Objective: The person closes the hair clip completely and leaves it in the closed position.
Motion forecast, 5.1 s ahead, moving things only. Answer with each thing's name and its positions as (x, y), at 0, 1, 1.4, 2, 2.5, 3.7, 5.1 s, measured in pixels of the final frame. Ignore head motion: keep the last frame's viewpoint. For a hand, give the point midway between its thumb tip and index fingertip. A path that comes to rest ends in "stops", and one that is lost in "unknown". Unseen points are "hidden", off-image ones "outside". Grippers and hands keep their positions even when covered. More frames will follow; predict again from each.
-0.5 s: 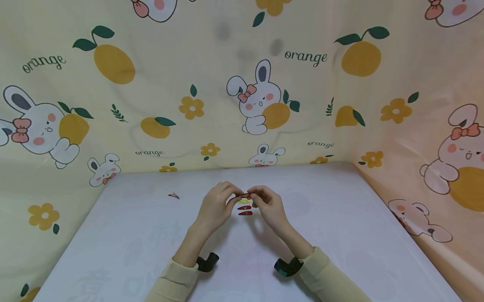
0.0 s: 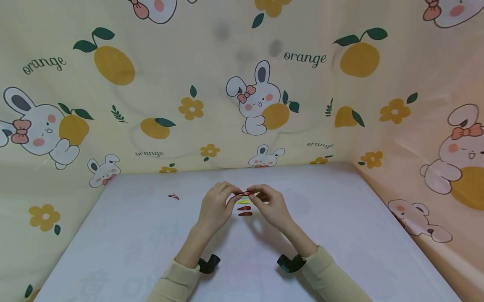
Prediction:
dark red snap hair clip: (246, 193) (245, 204) (245, 210) (245, 215) (245, 219) stops
left hand: (246, 195) (245, 204) (245, 211) (243, 218) (243, 222) (243, 222) (224, 190)
right hand: (253, 193) (255, 204) (255, 210) (254, 217) (254, 220) (255, 220) (252, 192)

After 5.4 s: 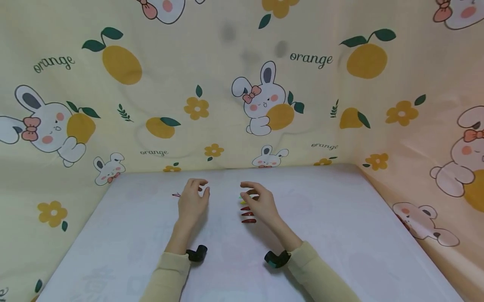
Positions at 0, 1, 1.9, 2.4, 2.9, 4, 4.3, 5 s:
dark red snap hair clip: (177, 195) (177, 195) (179, 195) (179, 194) (181, 192) (198, 182) (212, 182) (241, 185)
left hand: (212, 185) (177, 187) (180, 195) (180, 196) (181, 193) (199, 184) (212, 184) (241, 186)
right hand: (246, 188) (215, 184) (196, 186) (190, 190) (188, 192) (206, 182) (220, 182) (250, 186)

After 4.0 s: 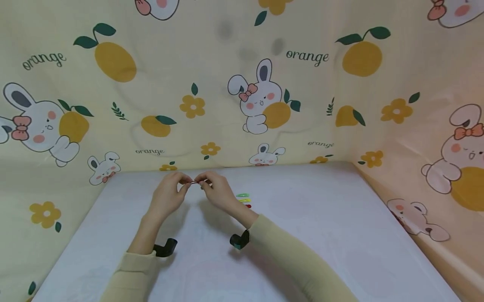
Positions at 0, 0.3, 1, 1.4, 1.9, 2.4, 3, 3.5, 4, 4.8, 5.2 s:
dark red snap hair clip: (194, 182) (208, 182) (237, 184) (247, 189) (245, 193) stops
left hand: (195, 183) (208, 183) (238, 185) (247, 190) (245, 194) (243, 194) (243, 195) (243, 196) (244, 196) stops
right hand: (202, 182) (216, 181) (246, 185) (256, 190) (253, 193) (251, 195) (251, 196) (252, 197) (252, 197) (254, 194) (255, 194)

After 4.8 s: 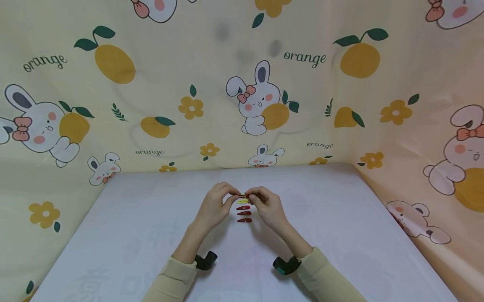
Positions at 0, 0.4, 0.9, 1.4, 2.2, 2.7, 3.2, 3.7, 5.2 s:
dark red snap hair clip: (244, 196) (245, 196) (244, 197) (244, 196) (246, 194) (245, 199) (246, 207) (246, 213) (246, 226)
left hand: (244, 197) (245, 198) (246, 199) (245, 198) (246, 196) (247, 201) (245, 209) (244, 218) (243, 226)
right hand: (252, 195) (253, 195) (252, 195) (251, 195) (253, 195) (254, 200) (255, 208) (255, 216) (255, 225)

